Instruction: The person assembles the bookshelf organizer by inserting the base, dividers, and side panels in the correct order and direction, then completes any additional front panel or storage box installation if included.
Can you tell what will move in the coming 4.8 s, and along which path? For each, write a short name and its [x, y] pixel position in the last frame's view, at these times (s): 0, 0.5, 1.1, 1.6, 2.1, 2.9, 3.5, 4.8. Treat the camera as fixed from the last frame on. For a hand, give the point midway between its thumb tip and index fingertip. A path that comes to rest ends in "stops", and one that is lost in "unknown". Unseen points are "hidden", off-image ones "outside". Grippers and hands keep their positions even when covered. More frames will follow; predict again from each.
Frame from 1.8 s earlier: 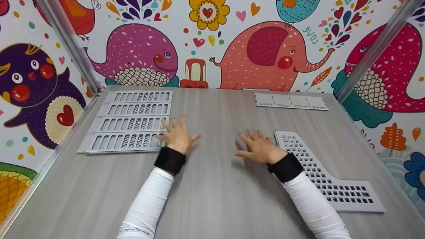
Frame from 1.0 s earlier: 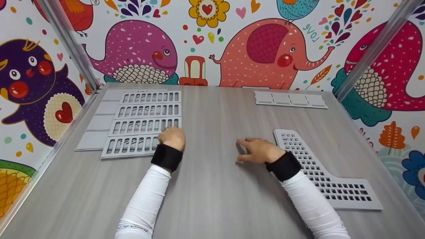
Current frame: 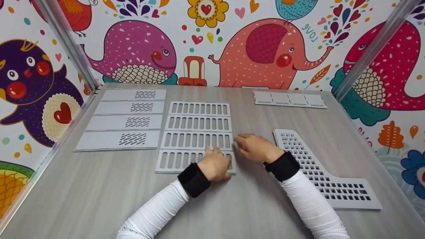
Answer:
gray slotted base panel: [198, 133] [213, 138] [221, 141] [224, 142] stops
gray L-shaped lattice divider: [318, 177] [318, 177] [318, 177] [302, 175] [303, 172] [295, 125] [295, 122] [290, 120]
left hand: [230, 170] [223, 153] [209, 151] [211, 152] stops
right hand: [235, 147] [236, 159] [247, 152] [289, 143] [294, 136] [313, 101] [301, 116] [297, 125]

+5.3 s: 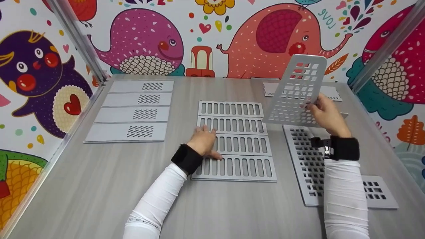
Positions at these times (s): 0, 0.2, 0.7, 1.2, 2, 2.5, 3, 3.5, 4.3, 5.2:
gray L-shaped lattice divider: [296, 99] [297, 92] [287, 84] [286, 84] [284, 81] [275, 80] [275, 80] [259, 80] [246, 78] [230, 77]
right hand: [305, 99] [307, 93] [299, 87] [299, 85] [299, 88] [290, 84] [301, 90] [285, 90] [275, 92] [265, 94]

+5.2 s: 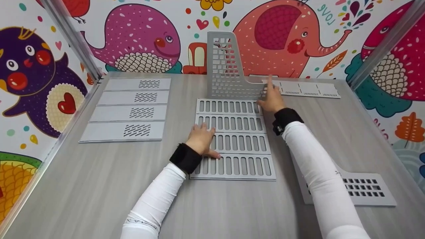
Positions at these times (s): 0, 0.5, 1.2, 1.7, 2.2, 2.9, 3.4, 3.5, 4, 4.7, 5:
gray L-shaped lattice divider: [228, 74] [227, 75] [221, 76] [216, 75] stops
gray L-shaped lattice divider: [342, 179] [342, 179] [342, 179] [342, 179] [342, 179] [318, 166] [313, 131] [310, 119] [294, 92] stops
right hand: [264, 91] [266, 102] [260, 104] [258, 108] [272, 111] [306, 135] [304, 94] [307, 82] [310, 63] stops

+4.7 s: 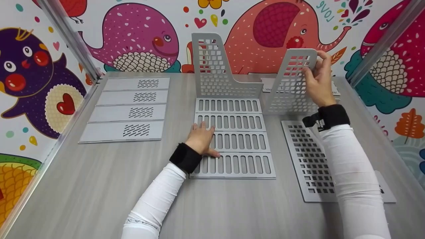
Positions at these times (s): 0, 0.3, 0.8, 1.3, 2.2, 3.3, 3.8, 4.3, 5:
gray L-shaped lattice divider: [293, 90] [292, 89] [291, 90] [291, 89] [282, 88] [273, 88] [246, 88] [239, 88] [239, 87]
right hand: [308, 62] [308, 62] [308, 63] [309, 62] [293, 82] [279, 95] [257, 97] [247, 99] [267, 109]

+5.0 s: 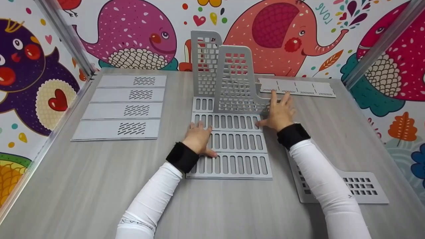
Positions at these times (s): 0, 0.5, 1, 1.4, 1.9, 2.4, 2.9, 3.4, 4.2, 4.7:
gray L-shaped lattice divider: [238, 87] [221, 88] [213, 87] stops
gray L-shaped lattice divider: [343, 178] [343, 178] [343, 178] [343, 178] [312, 163] [298, 132] [295, 107] [291, 108] [281, 105] [244, 107]
right hand: [264, 110] [258, 110] [254, 108] [277, 115] [293, 133] [303, 91] [308, 77] [298, 82] [282, 106] [245, 110]

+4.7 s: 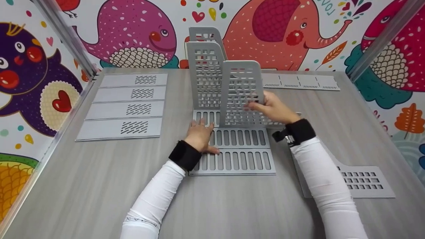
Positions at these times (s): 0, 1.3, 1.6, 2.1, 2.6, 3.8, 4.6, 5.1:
gray L-shaped lattice divider: [244, 102] [232, 103] [233, 103] [233, 101] [220, 100] [215, 100] [211, 100] [209, 100]
left hand: [216, 140] [213, 140] [206, 140] [200, 137] [199, 136] stops
right hand: [247, 106] [270, 123] [280, 126] [278, 126] [265, 126] [267, 130] [265, 131] [264, 131]

